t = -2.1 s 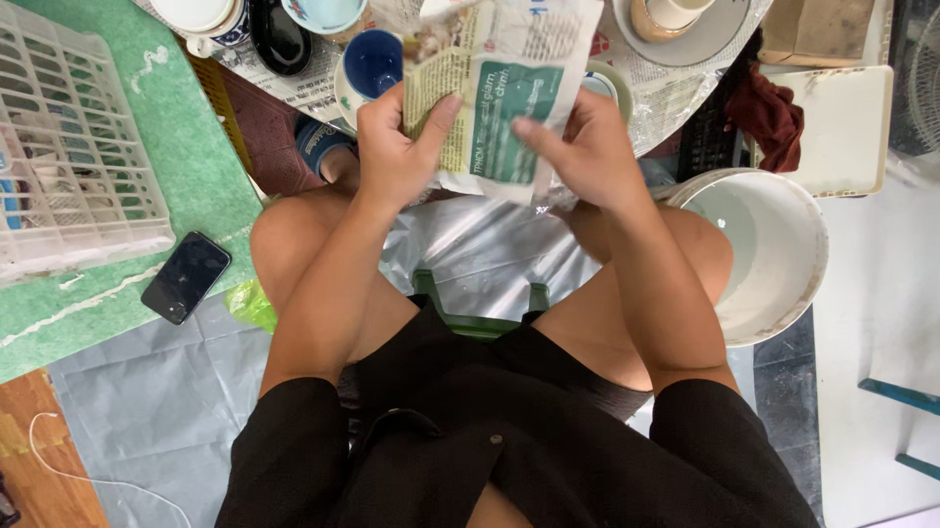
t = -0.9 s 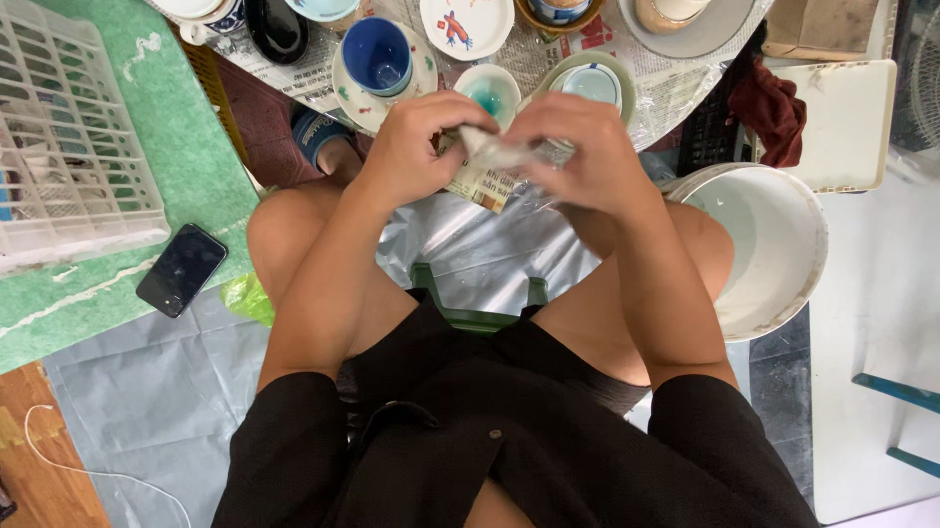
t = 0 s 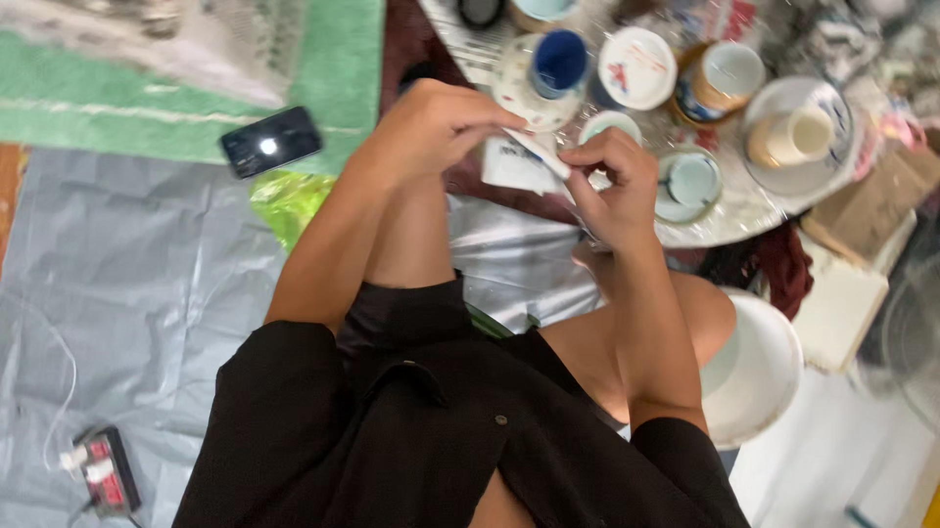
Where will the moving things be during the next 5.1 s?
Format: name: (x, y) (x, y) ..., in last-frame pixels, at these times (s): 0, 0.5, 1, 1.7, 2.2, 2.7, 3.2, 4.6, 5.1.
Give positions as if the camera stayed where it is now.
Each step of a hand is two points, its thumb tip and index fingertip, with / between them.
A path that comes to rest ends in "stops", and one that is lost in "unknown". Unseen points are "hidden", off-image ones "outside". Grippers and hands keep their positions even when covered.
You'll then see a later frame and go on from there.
newspaper sheet with blue stripe and photo: hidden outside outside hidden hidden outside outside (701, 140) (673, 155)
right hand: (570, 167)/(571, 158) (476, 208)/(469, 191) (450, 233)/(439, 212) (503, 206)/(494, 190) (684, 13)/outside outside (687, 45)/(688, 15) (714, 204)/(719, 179) (645, 205)/(647, 169)

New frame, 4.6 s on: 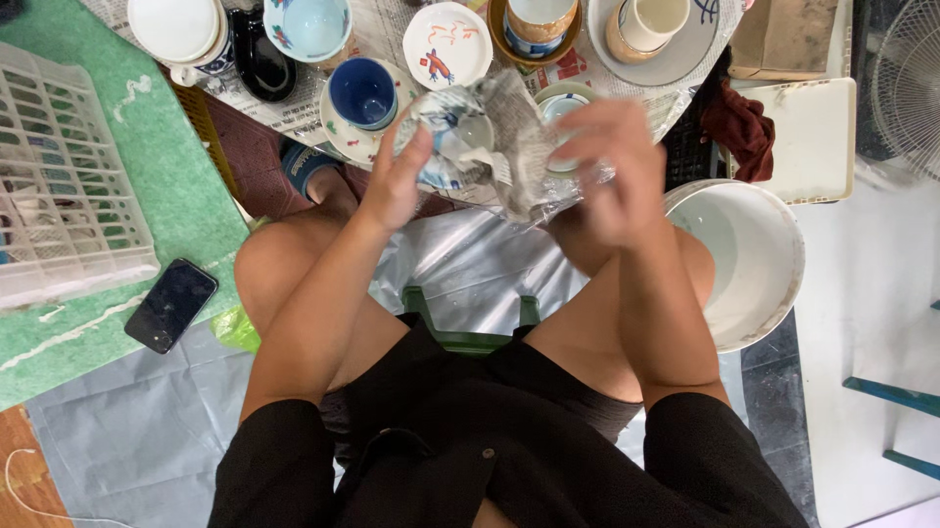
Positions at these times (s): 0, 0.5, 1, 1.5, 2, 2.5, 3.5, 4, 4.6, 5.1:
newspaper sheet with blue stripe and photo: (485, 144) (474, 164) (478, 199) (469, 180) (242, 153) (325, 165) (433, 167) (522, 151) (491, 173) (524, 174)
red cup with cream interior: hidden hidden hidden hidden (478, 33) (443, 25) (452, 39) stops
left hand: (427, 131)/(444, 96) (431, 121)/(460, 108) (419, 104)/(429, 116) (436, 122)/(413, 131) (264, 87)/(276, 77) (273, 78)/(297, 58) (418, 120)/(403, 85) (450, 145)/(453, 61) (433, 106)/(417, 88) (436, 111)/(433, 101)
right hand: (562, 169)/(546, 150) (511, 191)/(485, 165) (501, 215)/(496, 179) (485, 201)/(498, 184) (505, 49)/(505, 33) (452, 53)/(453, 43) (464, 153)/(481, 75) (593, 114)/(577, 83) (558, 107)/(563, 108) (621, 72)/(625, 79)

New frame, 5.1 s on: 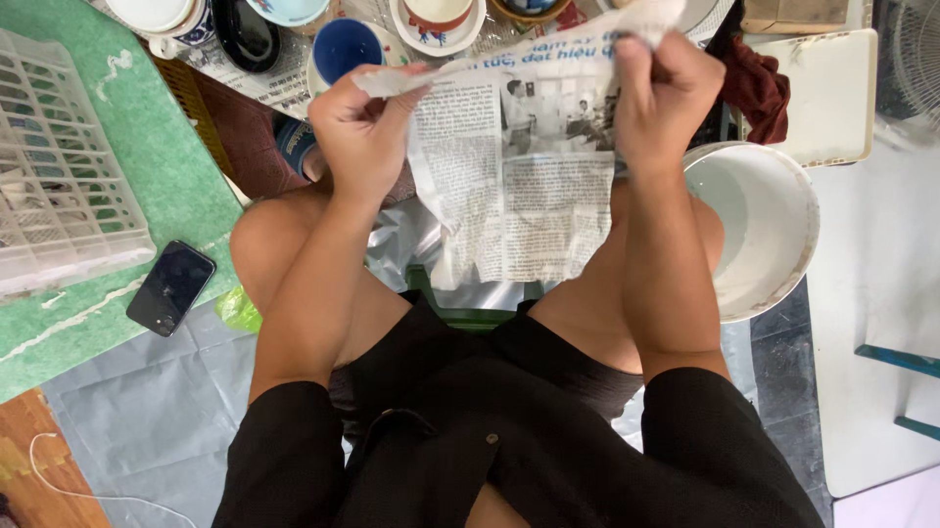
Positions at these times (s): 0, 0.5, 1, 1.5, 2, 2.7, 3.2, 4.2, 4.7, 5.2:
newspaper sheet with blue stripe and photo: (514, 154) (476, 140) (500, 148) (477, 147) (476, 201) (495, 120) (487, 153) (441, 142) (423, 144) (425, 114)
left hand: (423, 91)/(419, 81) (394, 78)/(381, 63) (387, 121)/(398, 119) (383, 98)/(368, 90) (414, 137)/(409, 85) (453, 121)/(431, 120) (436, 120)/(430, 103) (407, 134)/(401, 114) (392, 119)/(385, 93) (391, 107)/(383, 91)
right hand: (615, 43)/(620, 50) (537, 92)/(530, 77) (581, 67)/(568, 34) (553, 100)/(574, 70) (555, 121)/(537, 109) (529, 96)/(578, 24) (526, 119)/(520, 104) (465, 143)/(459, 89) (431, 103)/(428, 59) (445, 87)/(452, 68)

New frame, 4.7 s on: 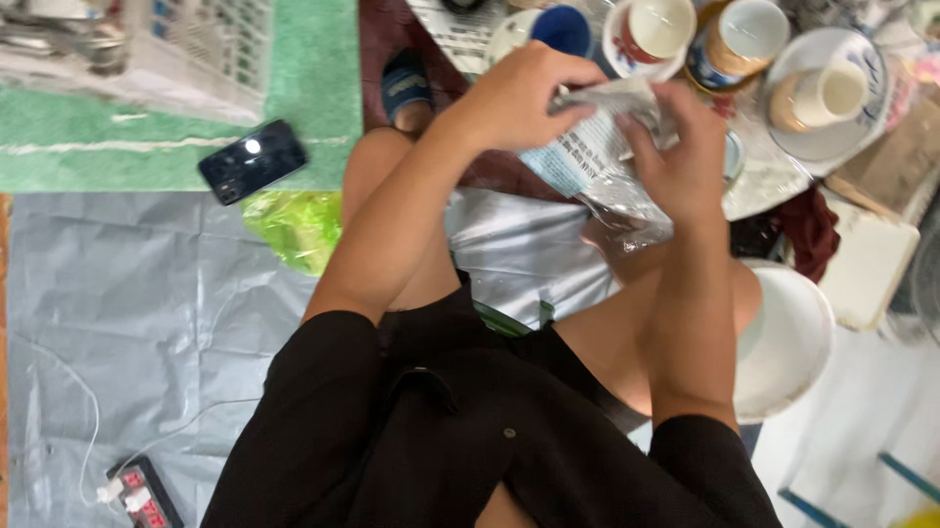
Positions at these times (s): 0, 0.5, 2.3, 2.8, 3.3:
newspaper sheet with blue stripe and photo: (602, 144) (622, 120) hidden (206, 28) hidden
right hand: (627, 113)/(654, 77) (642, 106)/(661, 94) (462, 233)/(442, 197) (456, 235)/(440, 203) (466, 228)/(452, 195)

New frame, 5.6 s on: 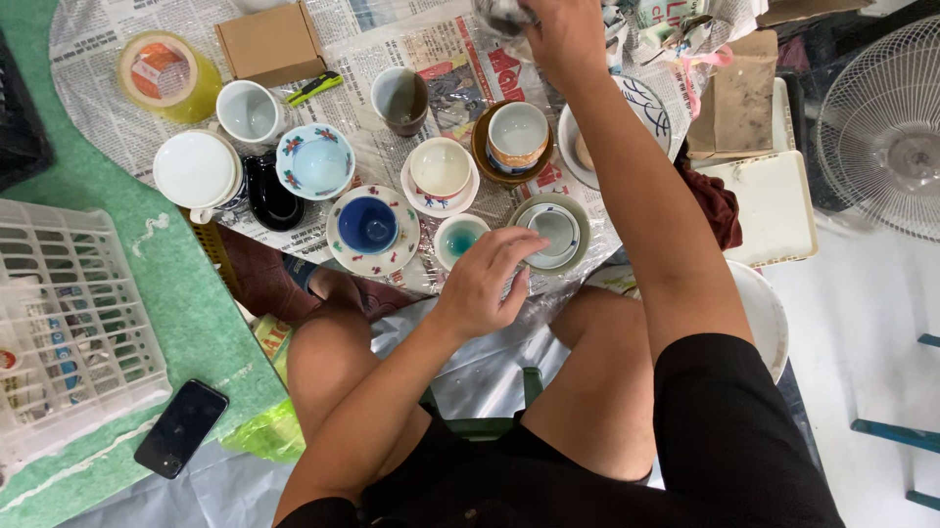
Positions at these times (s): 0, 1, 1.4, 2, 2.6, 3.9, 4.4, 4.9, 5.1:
newspaper sheet with blue banners and red headline: (507, 15) (489, 65) (465, 158) (480, 256) (461, 257) (238, 194) (241, 209) (294, 206) (388, 213)
pale blue-white bowl: hidden hidden hidden hidden hidden (336, 187) (335, 136) (318, 151) (312, 156)
left hand: (524, 271)/(540, 242) (508, 264)/(520, 241) (424, 228)/(434, 197) (444, 262)/(456, 226) (428, 260)/(446, 223) (185, 231)/(157, 198) (144, 236)/(160, 186) (194, 218)/(229, 196) (327, 226)/(324, 198)
right hand: (526, 26)/(524, 3) (500, 93)/(501, 77) (490, 219)/(473, 213) (506, 331)/(499, 301) (504, 330)/(519, 316) (421, 118)/(429, 110) (356, 87)/(374, 89) unknown

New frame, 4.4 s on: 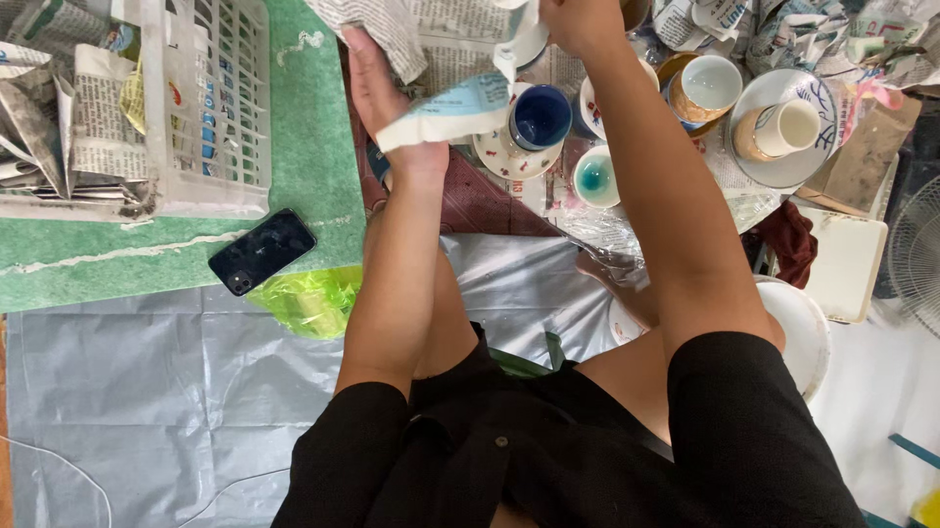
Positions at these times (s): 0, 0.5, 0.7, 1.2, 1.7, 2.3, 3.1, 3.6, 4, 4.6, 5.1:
newspaper sheet with blue banners and red headline: (433, 66) (500, 81) (604, 121) (662, 241) (701, 208) (655, 228) (656, 228) (669, 228) (687, 232) (657, 262) (674, 262)
pale blue-white bowl: (526, 35) (501, 47) (491, 52) stops
left hand: (348, 50)/(370, 7) (414, 49)/(447, 43) (547, 110)/(548, 82) (641, 294)/(707, 176) (626, 218)/(687, 151) (609, 147)/(600, 143) (563, 144)/(579, 151) (555, 163)/(580, 176) (599, 201)/(622, 169) (655, 240)/(641, 216) (659, 232)/(651, 216)

